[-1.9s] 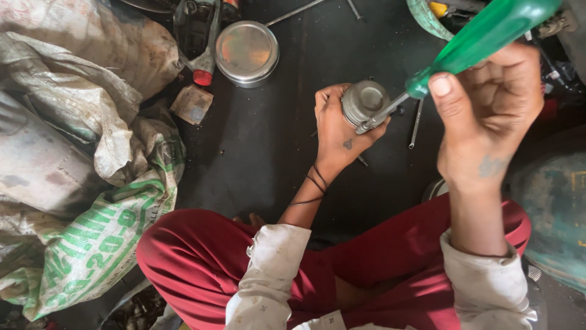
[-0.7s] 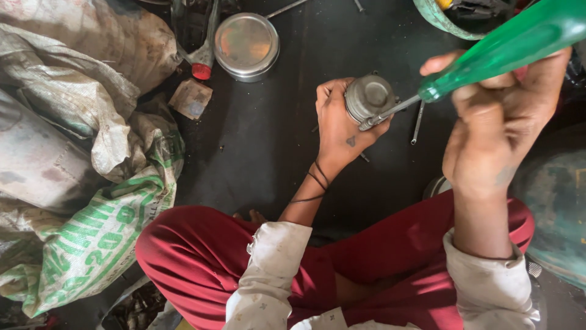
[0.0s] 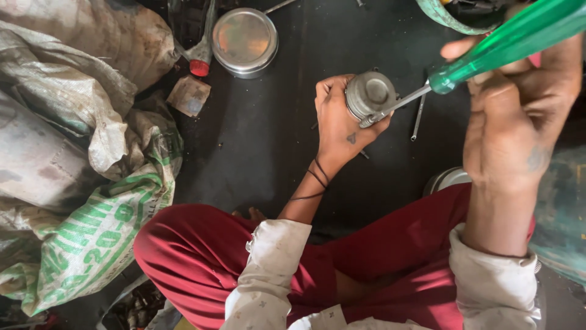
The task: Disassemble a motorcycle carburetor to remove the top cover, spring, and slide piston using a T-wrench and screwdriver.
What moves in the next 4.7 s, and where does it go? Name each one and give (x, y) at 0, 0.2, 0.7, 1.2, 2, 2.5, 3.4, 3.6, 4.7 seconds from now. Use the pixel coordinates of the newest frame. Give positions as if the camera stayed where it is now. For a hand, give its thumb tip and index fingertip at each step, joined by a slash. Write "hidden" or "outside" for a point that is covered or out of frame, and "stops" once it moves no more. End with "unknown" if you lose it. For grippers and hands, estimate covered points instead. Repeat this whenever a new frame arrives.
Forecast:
green-handled screwdriver: (456, 74) (456, 69) (452, 66) (460, 58) (446, 52) (431, 54) (437, 55) (429, 59) (465, 34)
round grey carburetor top cover: (373, 93) (372, 93) (374, 93) (366, 90) (365, 88) (366, 88) (363, 86) (360, 86) (368, 89)
small cover screw: (364, 124) (365, 123) (367, 123) (362, 120) (360, 119) (362, 119) (360, 117) (358, 118) (377, 113)
left hand: (388, 114)/(361, 84) (389, 113)/(361, 84) (388, 116)/(360, 83) (382, 111)/(350, 82) (381, 110)/(348, 82) (384, 109)/(350, 80) (381, 108)/(347, 80) (380, 108)/(347, 80) (384, 113)/(352, 82)
right hand: (476, 76)/(514, 31) (459, 84)/(504, 20) (472, 69)/(498, 45) (440, 64)/(464, 40) (418, 71)/(443, 40) (413, 78)/(438, 35) (411, 85)/(401, 79) (412, 87)/(392, 81) (442, 66)/(442, 26)

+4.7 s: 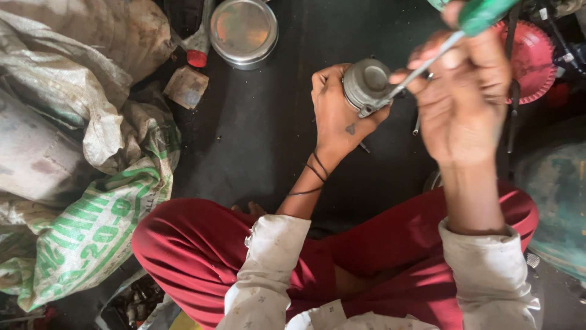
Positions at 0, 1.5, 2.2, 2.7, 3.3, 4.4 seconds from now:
green-handled screwdriver: (476, 18) (326, 141) (341, 136) (333, 127) outside outside
metal carburetor body: (359, 93) (302, 79) (302, 78) (321, 85) (357, 112) (387, 162)
round grey carburetor top cover: (370, 80) (299, 53) (300, 52) (319, 65) (358, 88) (397, 141)
small cover screw: (380, 105) hidden hidden (402, 139) stops
small cover screw: hidden hidden hidden hidden (385, 70) (434, 140)
left hand: (386, 105)/(354, 72) (332, 69)/(283, 48) (334, 71)/(281, 46) (350, 84)/(307, 54) (375, 126)/(368, 73) (397, 191)/(415, 141)
right hand: (449, 55)/(449, 13) (340, 164)/(336, 164) (385, 147)/(389, 144) (334, 157)/(334, 139) outside/(537, 1) outside/(549, 40)

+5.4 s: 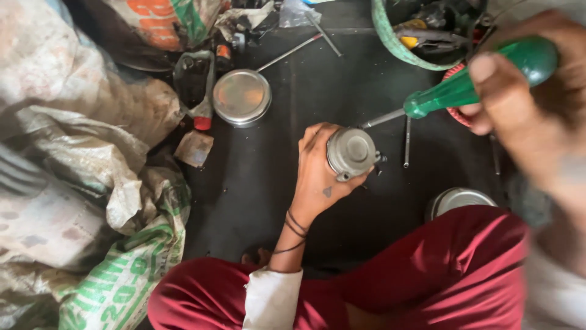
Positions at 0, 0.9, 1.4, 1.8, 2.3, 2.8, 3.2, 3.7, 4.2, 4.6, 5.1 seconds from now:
green-handled screwdriver: (435, 98) (428, 113) (443, 138) (440, 128) (436, 114) (428, 97) (424, 88) (425, 81) (348, 205) stops
metal carburetor body: (342, 159) (309, 146) (316, 150) (321, 148) (323, 147) (327, 146) (324, 148) (324, 146) (319, 143) (321, 140) (318, 149)
round grey carburetor top cover: (353, 150) (336, 145) (349, 150) (351, 148) (346, 144) (344, 140) (340, 139) (341, 136) (333, 132) (350, 129) (351, 145)
small cover screw: (363, 126) (332, 119) (353, 126) (350, 123) (345, 120) (343, 113) (342, 110) (340, 108) (328, 106) (333, 108) (348, 126)
left hand: (368, 173)/(350, 135) (331, 161)/(318, 121) (341, 169)/(335, 126) (341, 169)/(337, 126) (343, 161)/(333, 124) (345, 156)/(329, 120) (351, 154)/(325, 121) (354, 151)/(326, 120) (349, 148)/(313, 117) (350, 150)/(318, 115) (339, 164)/(332, 125)
right hand: (486, 60)/(493, 70) (468, 133)/(446, 108) (468, 158)/(457, 135) unknown

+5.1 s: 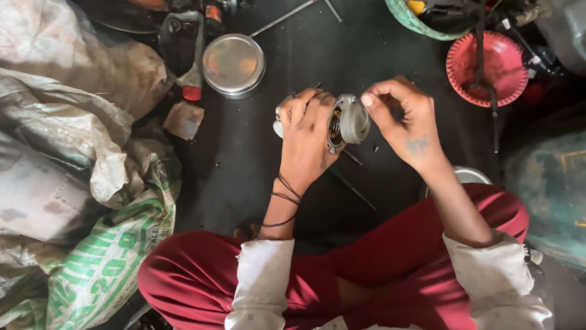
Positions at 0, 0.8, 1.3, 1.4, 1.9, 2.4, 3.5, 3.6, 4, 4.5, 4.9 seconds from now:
green-handled screwdriver: (346, 182) (346, 182) (346, 182) (346, 182) (346, 182) (333, 171) (483, 52) (476, 55) (462, 71) (436, 79) (424, 70)
metal carburetor body: (319, 123) (324, 127) (328, 127) (327, 128) (331, 127) (333, 134) (344, 187) (345, 187) (343, 181) (345, 165) (342, 161)
round grey carburetor top cover: (354, 120) (343, 121) (341, 121) (339, 121) (337, 117) (333, 119) (346, 164) (347, 164) (348, 160) (351, 147) (346, 143)
small cover screw: (352, 99) (354, 99) (345, 94) (343, 94) (341, 90) (342, 86) (387, 159) (386, 159) (383, 148) (380, 125) (372, 120)
left hand: (340, 141)/(335, 97) (357, 141)/(337, 100) (358, 139)/(331, 101) (359, 137)/(327, 98) (356, 132)/(344, 110) (362, 132)/(341, 108) (349, 212)/(355, 163) (350, 210)/(357, 164) (358, 202)/(362, 155) (366, 181)/(362, 140) (364, 174)/(357, 133)
right hand: (365, 99)/(369, 95) (356, 137)/(355, 112) (357, 133)/(356, 98) (357, 133)/(355, 96) (385, 95)/(372, 86) (337, 195)/(341, 162) (477, 68)/(476, 42) (466, 70)/(469, 43) (427, 91)/(470, 56) (392, 95)/(419, 77) (387, 103)/(398, 88)

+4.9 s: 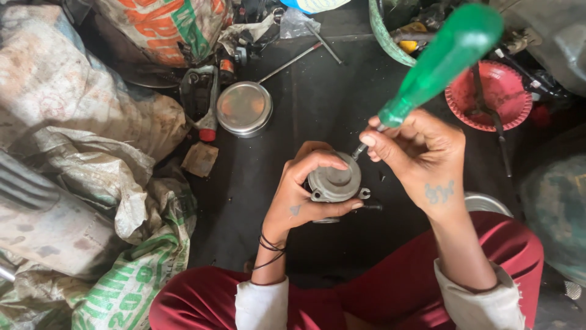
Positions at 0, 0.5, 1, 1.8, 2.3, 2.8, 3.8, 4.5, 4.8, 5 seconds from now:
green-handled screwdriver: (398, 108) (393, 104) (374, 98) (377, 93) (374, 97) (373, 92) (370, 84) (376, 87) (364, 90) (364, 93)
small cover screw: (355, 156) (346, 153) (348, 152) (349, 149) stops
left hand: (355, 205)/(343, 168) (351, 201)/(337, 164) (352, 199)/(339, 162) stops
right hand: (367, 140)/(376, 126) (371, 133)/(361, 119) (365, 127)/(359, 118) (368, 124)/(355, 106) (365, 127)/(356, 117) (357, 129)/(363, 116) (357, 129)/(369, 107) (356, 126)/(367, 108) (358, 129)/(351, 113) (351, 131)/(364, 113)

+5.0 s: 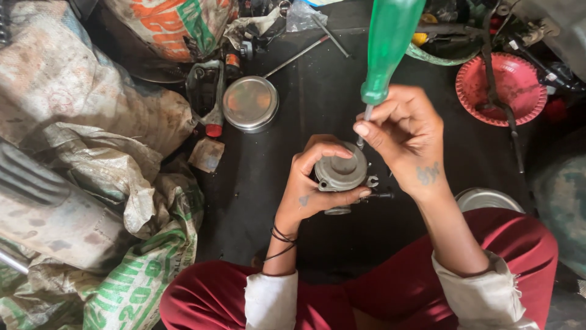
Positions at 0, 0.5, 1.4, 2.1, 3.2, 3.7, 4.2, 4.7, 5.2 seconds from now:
green-handled screwdriver: (375, 87) (398, 80) (415, 61) hidden hidden hidden (342, 206) stops
metal carburetor body: (340, 185) (337, 184) (336, 184) (317, 177) (336, 191) (339, 184) (336, 179) (339, 171) (336, 170)
round grey carburetor top cover: (342, 166) (339, 165) (338, 165) (312, 155) (342, 172) (349, 164) (347, 159) (376, 142) (409, 133)
small cover screw: (360, 144) (359, 142) (358, 145) (329, 132) hidden hidden hidden hidden hidden
left hand: (364, 193)/(349, 156) (363, 193)/(348, 156) (360, 194)/(348, 158) (340, 181)/(319, 149) (358, 199)/(352, 166) (362, 190)/(354, 154) (357, 185)/(349, 146) (360, 180)/(351, 152) (356, 179)/(345, 159)
right hand: (361, 126)/(374, 108) (370, 124)/(376, 103) (412, 92)/(391, 85) (365, 186)/(362, 177) (386, 139)/(385, 136) (391, 155)/(399, 156) (342, 174)/(334, 122) (375, 147)/(362, 125) (427, 125)/(394, 108)

